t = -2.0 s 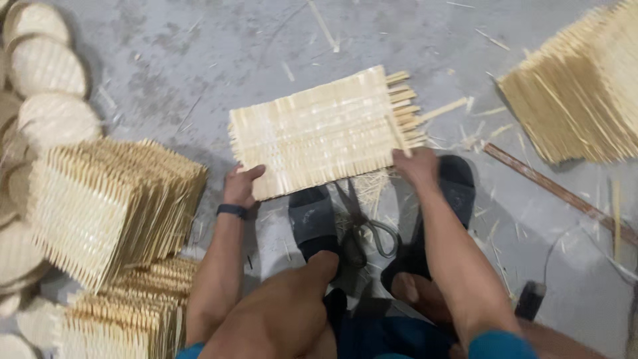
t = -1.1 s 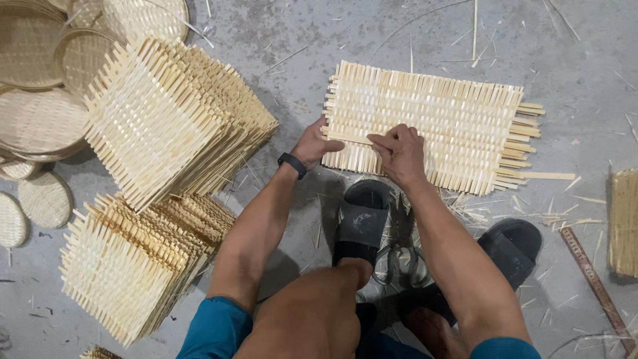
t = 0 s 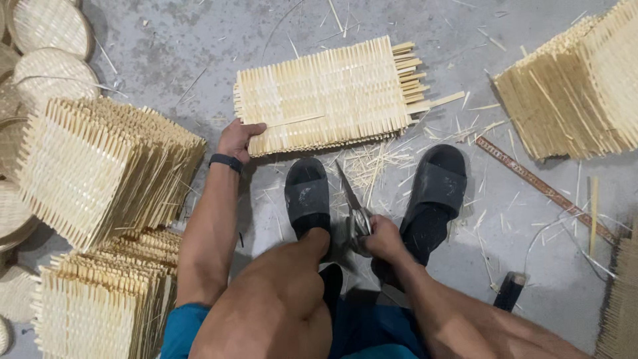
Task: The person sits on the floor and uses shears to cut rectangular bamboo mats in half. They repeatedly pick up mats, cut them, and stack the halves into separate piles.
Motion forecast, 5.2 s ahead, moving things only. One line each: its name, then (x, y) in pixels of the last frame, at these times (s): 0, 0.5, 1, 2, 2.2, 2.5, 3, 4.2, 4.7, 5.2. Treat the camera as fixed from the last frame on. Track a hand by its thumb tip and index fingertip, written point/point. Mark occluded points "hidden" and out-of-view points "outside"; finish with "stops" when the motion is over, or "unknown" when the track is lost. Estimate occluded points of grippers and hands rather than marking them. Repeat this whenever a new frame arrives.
woven bamboo mat with long ragged strip ends: (325, 97) (327, 97) (326, 96) (332, 95) (326, 111) (326, 111) (326, 111) (328, 114) stops
large metal shears: (355, 209) (341, 175) (337, 175) (341, 168) (337, 186) (330, 190) (333, 186) (334, 171) (338, 160) (336, 156)
short flat bamboo measuring strip: (294, 121) (297, 122) (297, 121) (290, 126) (290, 126) (291, 136) (229, 172) stops
left hand: (263, 126)/(263, 116) (265, 125)/(262, 115) (266, 125)/(262, 117) (275, 137)/(292, 139) (315, 155)/(319, 158) (283, 142)/(283, 139) (289, 162)/(289, 163) (306, 147)/(301, 143) (308, 146)/(305, 142) (307, 147)/(306, 143)
right hand: (363, 240)/(367, 227) (334, 177)/(334, 191) (330, 180)/(331, 192) (331, 178)/(338, 189) (334, 192)/(334, 201) (330, 197)/(332, 206) (329, 193)/(332, 203) (328, 186)/(328, 196) (332, 181)/(334, 190) (329, 170)/(335, 177)

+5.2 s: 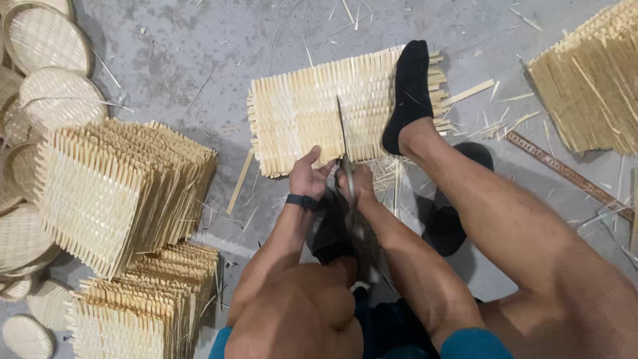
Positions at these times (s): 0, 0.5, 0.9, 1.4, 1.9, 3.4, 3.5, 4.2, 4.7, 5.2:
woven bamboo mat with long ragged strip ends: (339, 112) (339, 117) (346, 118) (374, 108) (374, 108) (374, 108) (374, 108) (374, 108) (384, 105) (452, 82)
square woven bamboo mat half: hidden hidden hidden (299, 125) (300, 125) (249, 117) (270, 120) (416, 106) (376, 109) (427, 80)
large metal shears: (346, 160) (345, 158) (348, 155) (345, 136) (346, 123) (278, 162) stops
left hand: (316, 150)/(315, 145) (317, 153)/(314, 148) (318, 150)/(318, 148) (316, 151)/(312, 144) (315, 154)/(309, 146) (256, 196)/(242, 165) (263, 207)/(250, 169) (312, 90)/(310, 99) (349, 123)/(339, 122) (381, 136)/(377, 117)
right hand: (341, 171)/(348, 177) (340, 162)/(342, 172) (340, 167)/(346, 178) (339, 144)/(339, 152) (337, 133)/(333, 146) (315, 184)/(317, 178) (378, 164)/(345, 161) (405, 153)/(408, 141) (377, 142)/(382, 139) (452, 151)/(465, 121)

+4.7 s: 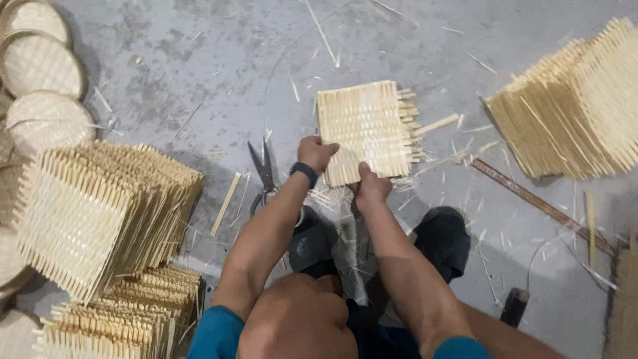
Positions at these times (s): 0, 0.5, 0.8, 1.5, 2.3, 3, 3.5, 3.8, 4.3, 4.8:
woven bamboo mat with long ragged strip ends: (371, 132) (432, 116) outside (611, 61) (611, 61) hidden hidden hidden hidden hidden
square woven bamboo mat half: (363, 134) (410, 112) outside (611, 61) (611, 61) hidden hidden hidden hidden hidden
large metal shears: (267, 185) (267, 185) (267, 185) (267, 185) (267, 185) (267, 173) (337, 182) (431, 254) (520, 222) (614, 265)
short flat bamboo measuring strip: (225, 204) (225, 204) (225, 204) (254, 178) (465, 271) outside stops
left hand: (337, 146)/(328, 145) (368, 161)/(365, 143) (261, 161)/(250, 152) (253, 177)/(251, 173) (363, 258)/(360, 247) (296, 170)/(267, 173) (327, 201)/(331, 184) (370, 246)/(395, 230) (476, 237)/(480, 195) (469, 223)/(458, 198)
right hand: (363, 165)/(368, 163) (433, 178)/(444, 151) outside (624, 115)/outside (483, 276)/(480, 252) (503, 300)/(508, 277) (461, 301)/(502, 259) (417, 251)/(451, 199) (454, 225)/(453, 216) (531, 238)/(535, 230)

